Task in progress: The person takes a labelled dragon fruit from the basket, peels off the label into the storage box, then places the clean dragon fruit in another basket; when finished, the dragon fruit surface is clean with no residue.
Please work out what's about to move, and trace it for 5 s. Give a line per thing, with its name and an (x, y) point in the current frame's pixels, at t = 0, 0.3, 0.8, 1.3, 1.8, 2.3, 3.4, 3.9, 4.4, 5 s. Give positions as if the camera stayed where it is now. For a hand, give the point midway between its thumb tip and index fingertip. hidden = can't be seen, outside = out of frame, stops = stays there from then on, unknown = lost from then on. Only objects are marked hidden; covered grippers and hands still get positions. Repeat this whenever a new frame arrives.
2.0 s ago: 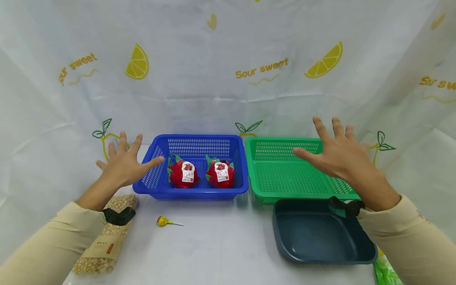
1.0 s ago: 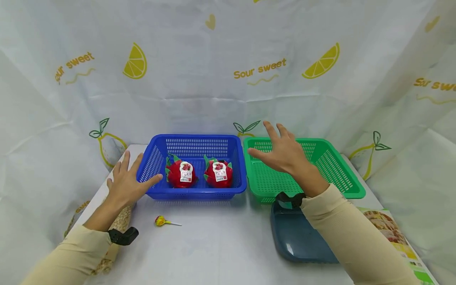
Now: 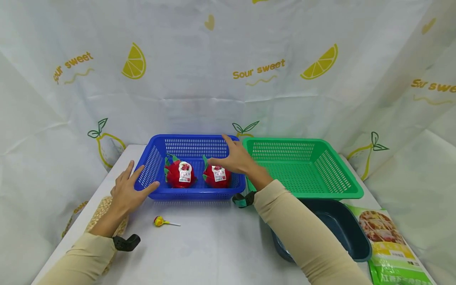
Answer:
red dragon fruit: (217, 175) (217, 175) (217, 175) (217, 175) (216, 173) (216, 173) (218, 177) (221, 210) (217, 230) (218, 231)
white printed fruit label: (219, 173) (219, 173) (219, 173) (219, 173) (215, 167) (215, 166) (227, 171) (232, 203) (226, 223) (224, 227)
right hand: (221, 147) (216, 150) (215, 159) (217, 166) (216, 171) (217, 171) (224, 175) (230, 212) (225, 232) (227, 226)

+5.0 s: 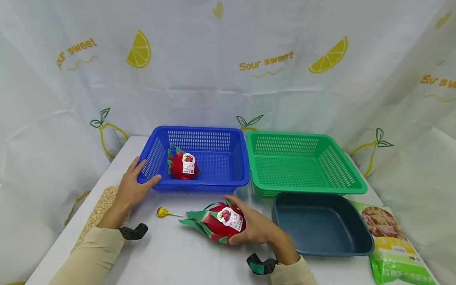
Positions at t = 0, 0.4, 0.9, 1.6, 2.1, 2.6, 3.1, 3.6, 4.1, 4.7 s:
white printed fruit label: (230, 219) (230, 219) (231, 218) (231, 218) (231, 217) (230, 217) (231, 218) (231, 218) (242, 218) (291, 208)
left hand: (155, 167) (164, 172) (210, 206) (227, 221) stops
right hand: (231, 218) (232, 218) (235, 218) (238, 217) (243, 202) (235, 193) (227, 207) (230, 213) (248, 207) (304, 199)

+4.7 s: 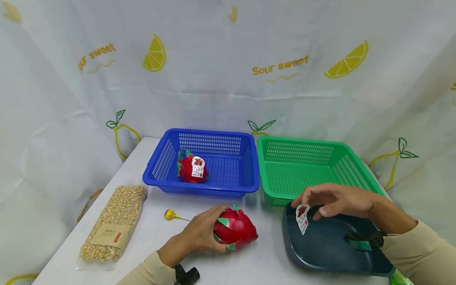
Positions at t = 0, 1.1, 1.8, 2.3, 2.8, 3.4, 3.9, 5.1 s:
red dragon fruit: (234, 228) (235, 228) (234, 229) (234, 229) (234, 229) (241, 221) (279, 168) (333, 187)
white printed fruit label: (302, 219) (303, 235) stops
left hand: (236, 229) (236, 229) (236, 228) (236, 229) (236, 228) (243, 221) (281, 167) (335, 183)
right hand: (317, 210) (312, 227) (364, 182) (380, 183) (377, 198) (380, 199) stops

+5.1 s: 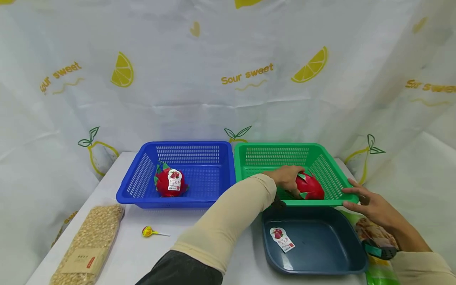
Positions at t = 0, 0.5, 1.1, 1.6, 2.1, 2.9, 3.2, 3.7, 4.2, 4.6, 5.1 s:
red dragon fruit: (308, 188) (320, 190) (316, 189) stops
left hand: (310, 183) (323, 188) (309, 169) (277, 159) (231, 159) (171, 166) (155, 169) (142, 181) (141, 185) stops
right hand: (351, 198) (350, 198) (350, 198) (351, 198) (350, 197) (350, 197) (350, 197) (350, 196) (350, 197) (351, 193) (341, 161)

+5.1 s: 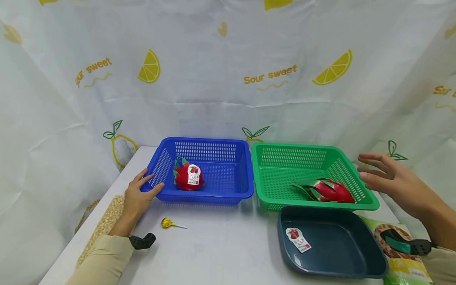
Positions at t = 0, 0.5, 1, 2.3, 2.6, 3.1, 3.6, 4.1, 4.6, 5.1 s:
red dragon fruit: (189, 177) (189, 177) (189, 177) (189, 177) (187, 177) (188, 177) (193, 172) (195, 167) (214, 204) (223, 239)
white printed fruit label: (194, 175) (194, 175) (194, 175) (194, 175) (193, 175) (193, 173) (198, 166) (208, 162) (232, 200) (241, 236)
right hand: (365, 165) (309, 141) (252, 140) (194, 164) (190, 170) (190, 171) (194, 166) (201, 160) (220, 197) (228, 236)

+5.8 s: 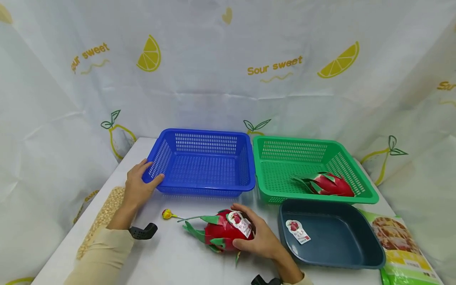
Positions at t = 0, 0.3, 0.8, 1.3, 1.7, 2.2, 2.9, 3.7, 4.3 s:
white printed fruit label: (239, 223) (240, 220) (240, 220) (240, 220) (240, 220) (239, 220) (239, 219) (241, 220) (286, 203)
left hand: (161, 169) (180, 175) (214, 206) (232, 217) (235, 225) stops
right hand: (238, 224) (241, 220) (243, 219) (242, 219) (243, 220) (251, 202) (240, 205) (245, 214) (295, 199)

